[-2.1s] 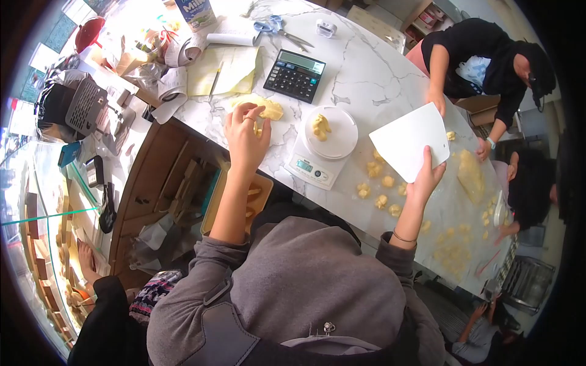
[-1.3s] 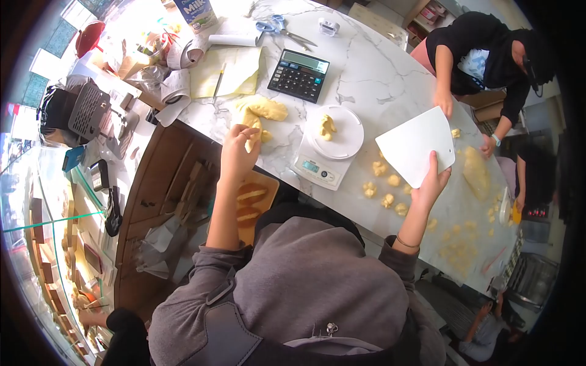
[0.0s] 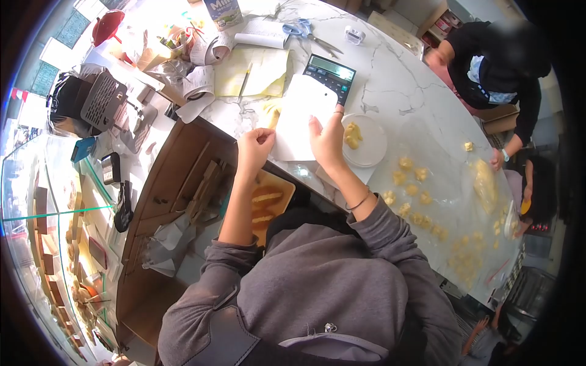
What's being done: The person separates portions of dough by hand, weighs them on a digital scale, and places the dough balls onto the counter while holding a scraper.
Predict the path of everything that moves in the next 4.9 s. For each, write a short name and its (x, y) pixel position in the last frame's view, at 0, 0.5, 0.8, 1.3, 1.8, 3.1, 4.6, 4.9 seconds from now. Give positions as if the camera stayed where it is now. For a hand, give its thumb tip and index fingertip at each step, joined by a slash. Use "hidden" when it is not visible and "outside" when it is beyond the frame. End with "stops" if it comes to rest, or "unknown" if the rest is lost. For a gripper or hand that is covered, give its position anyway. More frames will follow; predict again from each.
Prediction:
white plastic dough scraper: (302, 117) (391, 98) (465, 157) (462, 168) (472, 172) (487, 198) (440, 271) (461, 261)
small yellow dough ball: (353, 135) (353, 135) (353, 135) (353, 135) (353, 135) (353, 135) (378, 192) (399, 254)
left hand: (273, 135)/(272, 132) (295, 138)/(294, 132) (352, 144)/(352, 140) (352, 138)/(360, 137) (297, 116)/(306, 103) (330, 119)/(336, 111) (380, 192)/(391, 185) (400, 252)/(409, 246)
right hand: (312, 119)/(337, 102) (414, 104)/(430, 104) (483, 172)/(492, 169) (479, 183)/(486, 180) (488, 186)/(493, 184) (499, 214)/(499, 207) (450, 260)/(439, 239) (466, 245)/(451, 223)

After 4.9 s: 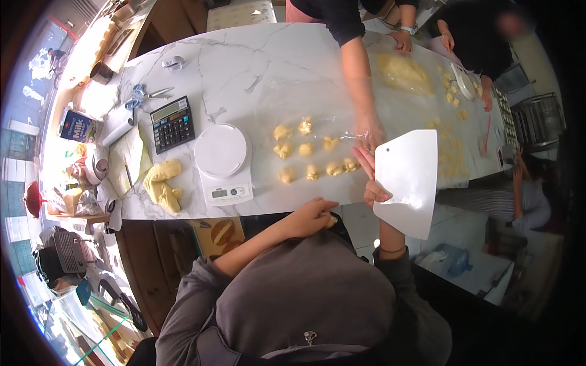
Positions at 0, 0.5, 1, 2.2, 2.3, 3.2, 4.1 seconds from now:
white plastic dough scraper: (407, 181) (420, 169) (387, 195) (176, 160) (173, 166) (179, 175) (161, 218)
long bent strip of yellow dough: (160, 184) (160, 184) (160, 184) (147, 188) (143, 194) (143, 193) (130, 213)
small yellow dough ball: (330, 221) (328, 173) (326, 127) hidden hidden hidden hidden
left hand: (328, 218)/(338, 204) (333, 128)/(336, 121) (315, 189)/(311, 169) (175, 200)/(172, 196) (168, 205)/(166, 202) (174, 200)/(171, 200) (171, 223)/(164, 218)
right hand: (401, 161)/(364, 151) (415, 145)/(374, 133) (387, 179)/(367, 163) (172, 141)/(177, 121) (167, 148)/(173, 128) (174, 161)/(177, 141) (155, 213)/(142, 194)

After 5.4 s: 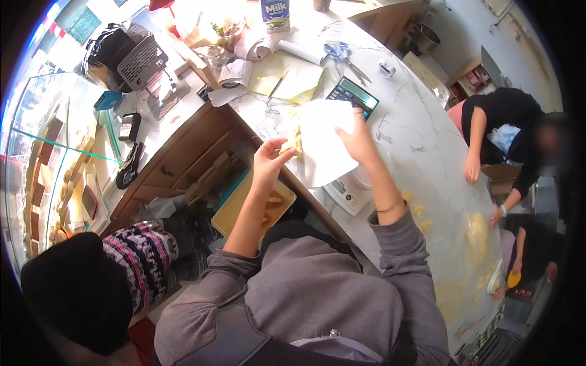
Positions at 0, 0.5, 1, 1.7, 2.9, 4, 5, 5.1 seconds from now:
white plastic dough scraper: (327, 140) (448, 176) (442, 186) (443, 198) (299, 141) (422, 156) (472, 249) (470, 248)
long bent strip of yellow dough: (295, 128) (295, 128) (304, 124) (307, 122) hidden (318, 123) stops
small yellow dough ball: (288, 147) (333, 154) (373, 160) stops
left hand: (294, 150)/(287, 141) (376, 173)/(382, 155) (299, 150)/(300, 132) (299, 140)/(299, 125) (284, 144)/(282, 139) (325, 145)/(322, 135) (357, 143)/(364, 129) (344, 137)/(347, 124)
right hand: (335, 126)/(349, 104) (470, 176)/(477, 166) (466, 189)/(475, 176) (466, 201)/(471, 191) (302, 136)/(312, 111) (439, 155)/(452, 136) (484, 260)/(492, 256) (483, 259)/(492, 255)

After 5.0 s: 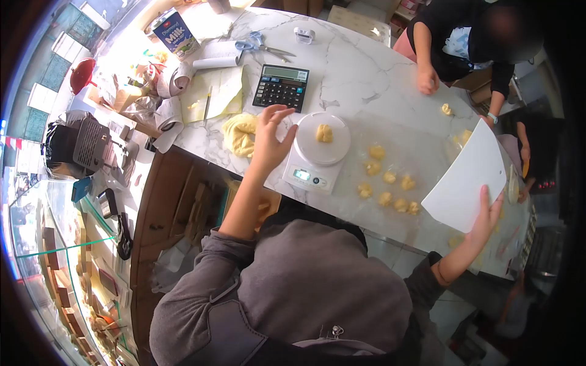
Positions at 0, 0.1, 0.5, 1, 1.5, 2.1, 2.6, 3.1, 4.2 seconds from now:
white plastic dough scraper: (469, 179) (466, 179) (464, 180) (463, 187) (455, 175) (255, 161) (257, 175) (283, 123) (468, 172)
left hand: (293, 127)/(293, 110) (278, 127)/(275, 114) (261, 129)/(258, 119) (242, 135)/(241, 129) (249, 151)/(244, 147) (238, 167)/(235, 164) (235, 172)/(232, 171) (229, 165)/(225, 165) (281, 126)/(280, 115)
right hand: (486, 187)/(495, 178) (485, 187)/(494, 177) (484, 188)/(493, 177) (482, 195)/(491, 185) (476, 184)/(485, 174) (259, 155)/(263, 123) (240, 165)/(236, 147) (290, 111)/(306, 75) (489, 182)/(498, 169)

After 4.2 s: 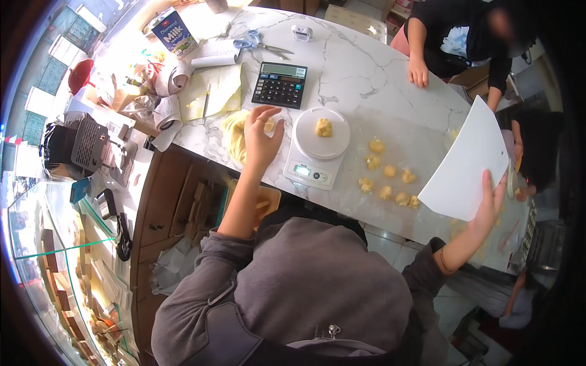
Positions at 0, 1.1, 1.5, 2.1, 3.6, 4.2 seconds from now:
white plastic dough scraper: (468, 163) (491, 265) (494, 266) (464, 227) (451, 206) (449, 242)
left hand: (281, 121)/(280, 110) (287, 110)/(288, 102) (281, 120)/(283, 113) (313, 132)/(315, 122) (297, 117)/(305, 110) (325, 126)/(328, 116)
right hand: (489, 172)/(498, 159) (498, 271)/(495, 265) (498, 260)/(495, 260) (475, 231)/(472, 221) (466, 208)/(464, 199) (453, 234)/(446, 224)

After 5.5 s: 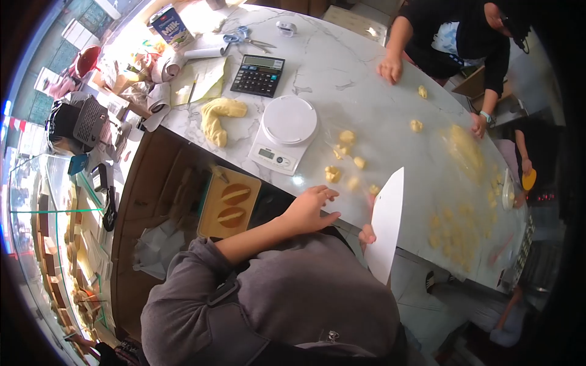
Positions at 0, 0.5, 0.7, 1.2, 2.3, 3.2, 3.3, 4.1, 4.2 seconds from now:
white plastic dough scraper: (385, 225) (377, 233) (399, 188) (207, 122) (198, 117) (350, 104) (356, 104) (228, 106) (208, 121)
long bent strip of yellow dough: (216, 116) (216, 116) (216, 116) (207, 132) hidden (198, 109) stops
small yellow dough ball: hidden hidden hidden hidden (201, 149) (270, 115) stops
left hand: (336, 215)/(336, 193) (239, 162)/(238, 168) (215, 147)/(201, 139) (213, 147)/(204, 138) (206, 151)/(201, 145) (257, 118)/(251, 102) (220, 123)/(215, 114) (206, 137)/(202, 135) (204, 139)/(201, 137)
right hand: (388, 216)/(377, 197) (386, 223)/(381, 220) (414, 188)/(419, 178) (208, 119)/(201, 95) (192, 110)/(193, 87) (365, 96)/(386, 80) (374, 96)/(393, 81) (234, 100)/(244, 70) (209, 115)/(213, 87)

